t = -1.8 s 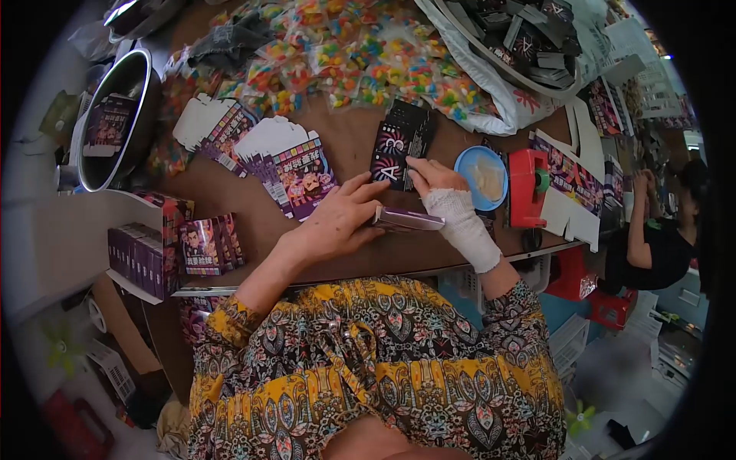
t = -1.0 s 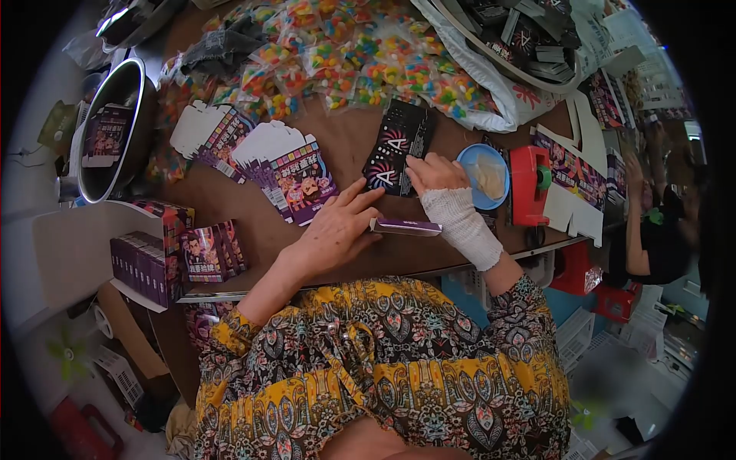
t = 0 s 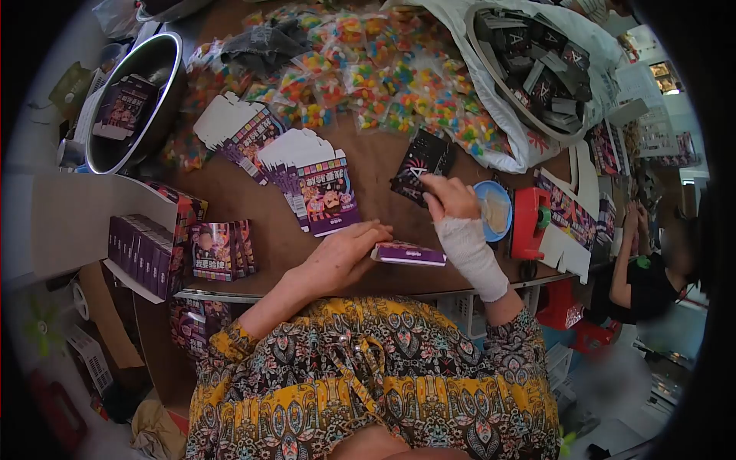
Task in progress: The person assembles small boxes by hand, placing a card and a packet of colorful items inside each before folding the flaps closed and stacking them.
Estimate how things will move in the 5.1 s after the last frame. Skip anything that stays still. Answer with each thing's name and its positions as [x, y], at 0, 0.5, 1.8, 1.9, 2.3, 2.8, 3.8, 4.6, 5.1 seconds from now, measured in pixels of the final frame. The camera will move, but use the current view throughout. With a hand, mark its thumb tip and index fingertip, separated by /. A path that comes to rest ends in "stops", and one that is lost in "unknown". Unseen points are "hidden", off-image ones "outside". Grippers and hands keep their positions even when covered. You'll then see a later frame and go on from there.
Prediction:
small purple printed box: [409, 254] [326, 220] [313, 246] [320, 262] [329, 281] [330, 289] [294, 270] [216, 259] [216, 259]
black playing cards: [413, 178] [349, 71] [318, 222] hidden hidden hidden hidden hidden hidden
left hand: [377, 259]/[385, 240] [316, 248]/[319, 218] [296, 261]/[293, 234] [302, 264]/[292, 228] [304, 282]/[299, 251] [292, 272]/[294, 260] [248, 282]/[228, 255] [326, 268]/[316, 237] [323, 264]/[309, 229]
right hand: [425, 200]/[422, 186] [361, 73]/[369, 71] [320, 219]/[310, 197] [314, 240]/[306, 225] [343, 246]/[338, 230] [346, 264]/[340, 255] [307, 248]/[301, 235] [346, 173]/[355, 147] [341, 194]/[343, 186]

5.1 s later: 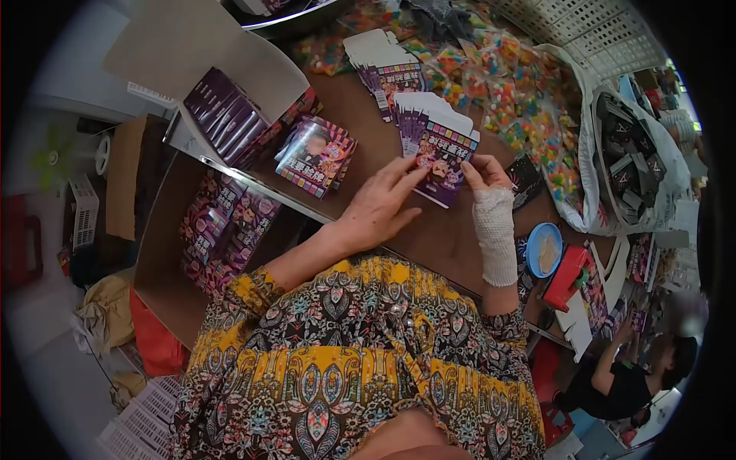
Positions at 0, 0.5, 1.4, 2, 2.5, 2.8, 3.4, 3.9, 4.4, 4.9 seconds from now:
small purple printed box: [444, 161] [425, 221] [420, 221] [429, 247] [433, 251] [443, 241] [506, 236] [494, 242] stops
black playing cards: hidden hidden [516, 184] [516, 184] [516, 184] [516, 184] [516, 184] [500, 193] stops
left hand: [415, 213]/[425, 175] [405, 216]/[416, 183] [411, 202]/[412, 172] [423, 211]/[426, 206] [429, 221]/[432, 216] [427, 223]/[457, 201] [478, 233]/[498, 223] [465, 235]/[483, 224] stops
right hand: [464, 163]/[464, 159] [450, 196]/[454, 174] [447, 211]/[456, 192] [460, 229]/[456, 222] [464, 239]/[462, 228] [471, 230]/[466, 220] [537, 228]/[548, 217] [518, 206]/[525, 195] [512, 210]/[520, 199] [515, 207]/[525, 193]

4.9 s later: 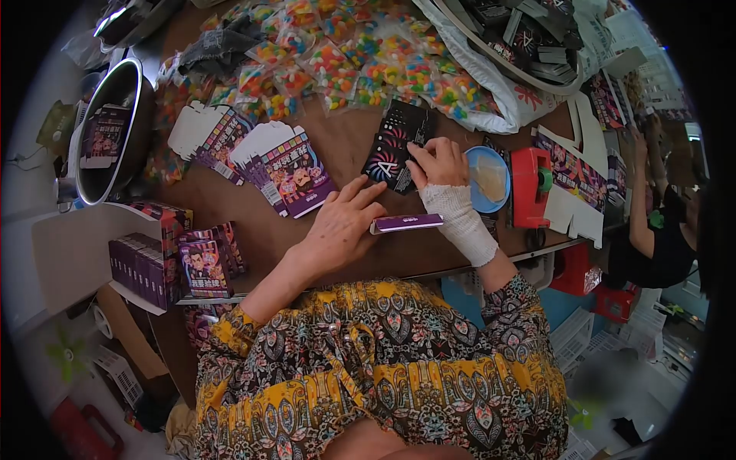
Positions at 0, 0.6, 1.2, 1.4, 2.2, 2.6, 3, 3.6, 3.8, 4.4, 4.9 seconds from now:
small purple printed box: [407, 223] [408, 223] [338, 210] [302, 194] [289, 212] [297, 224] [289, 226] [332, 265] [324, 272] [314, 278] [322, 288]
black playing cards: [385, 167] [386, 167] [386, 159] [354, 86] [331, 113] [333, 122] [311, 140] hidden hidden hidden hidden
left hand: [372, 234]/[381, 215] [373, 233]/[380, 216] [336, 240]/[336, 213] [303, 228]/[298, 199] [261, 230]/[269, 214] [263, 236]/[275, 224] [249, 233]/[259, 217] [296, 265]/[307, 244] [289, 277]/[289, 243] [279, 286]/[276, 258] [278, 280]/[277, 267]
right hand: [414, 164]/[413, 144] [401, 165]/[415, 152] [403, 171]/[407, 162] [364, 93]/[374, 87] [338, 120]/[337, 107] [336, 130]/[345, 118] [316, 138]/[311, 105] [318, 232]/[296, 218] [315, 236]/[295, 226] [322, 241]/[316, 228] [332, 266]/[326, 254]

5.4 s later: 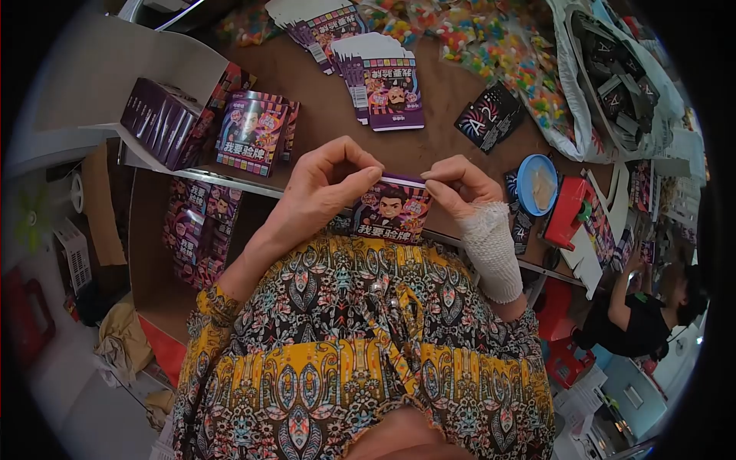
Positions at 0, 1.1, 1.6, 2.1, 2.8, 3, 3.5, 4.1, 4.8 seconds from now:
small purple printed box: [392, 209] [229, 125] stops
small purple printed box: [393, 92] [393, 92] [379, 94] [367, 95] [380, 119] [376, 165] [384, 174] [384, 208] [386, 214]
left hand: [376, 171]/[375, 171] [362, 164]/[359, 133] [373, 162]/[370, 129] [369, 167]/[369, 132] [365, 160]/[345, 110] [377, 172]/[361, 131] [362, 165]/[363, 154] [354, 175]/[360, 171] [371, 179]/[369, 171]
right hand: [431, 185]/[428, 176] [410, 89]/[425, 74] [406, 81]/[418, 72] [372, 72]/[385, 62] [371, 65]/[373, 49] [367, 98]/[359, 71] [404, 160]/[422, 126] [417, 185]/[418, 172] [425, 188]/[424, 175]

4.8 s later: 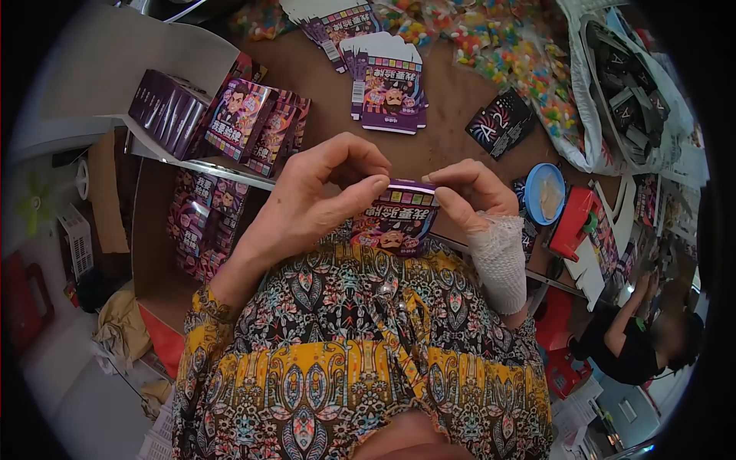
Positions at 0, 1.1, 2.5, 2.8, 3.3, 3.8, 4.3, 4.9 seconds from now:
small purple printed box: [394, 217] [498, 205] [494, 202] [495, 202] [494, 204] [448, 130] [405, 101] [447, 194]
black playing cards: [491, 128] [491, 128] [490, 134] [488, 134] [487, 138] [464, 32] [469, 51] [479, 168]
left hand: [380, 181]/[379, 173] [456, 200]/[480, 185] [445, 183]/[476, 176] [446, 183]/[475, 176] [446, 184]/[473, 175] [434, 171]/[441, 137] [390, 118]/[392, 97] [424, 190]/[432, 168]
right hand: [435, 192]/[434, 179] [532, 175]/[544, 159] [505, 144]/[517, 133] [499, 141]/[512, 132] [487, 151]/[496, 138] [470, 35]/[482, 34] [476, 55]/[480, 30] [481, 162]/[464, 139]

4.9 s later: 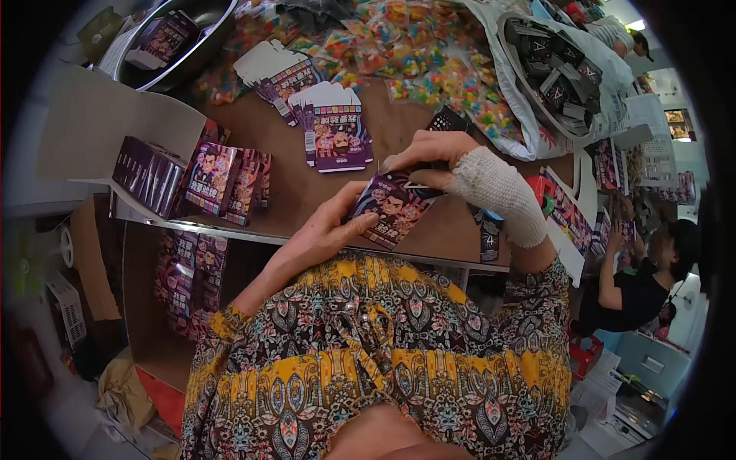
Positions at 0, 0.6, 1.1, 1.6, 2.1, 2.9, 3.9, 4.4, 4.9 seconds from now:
small purple printed box: [391, 209] [367, 220] [358, 227] [364, 227] [376, 229] [376, 230] [325, 200] [259, 184] [262, 186]
left hand: [375, 212]/[380, 193] [352, 218]/[347, 175] [342, 224]/[345, 190] [342, 204]/[345, 188] [361, 212]/[363, 201] [368, 205]/[363, 204] [202, 198]/[191, 178] [233, 192]/[198, 178] [246, 201]/[206, 190]
right hand: [417, 177]/[398, 161] [378, 179]/[368, 168] [365, 190]/[357, 177] [388, 206]/[385, 195] [399, 210]/[394, 202] [398, 211]/[396, 208] [353, 175]/[345, 167] [282, 177]/[281, 176] [292, 166]/[285, 167]

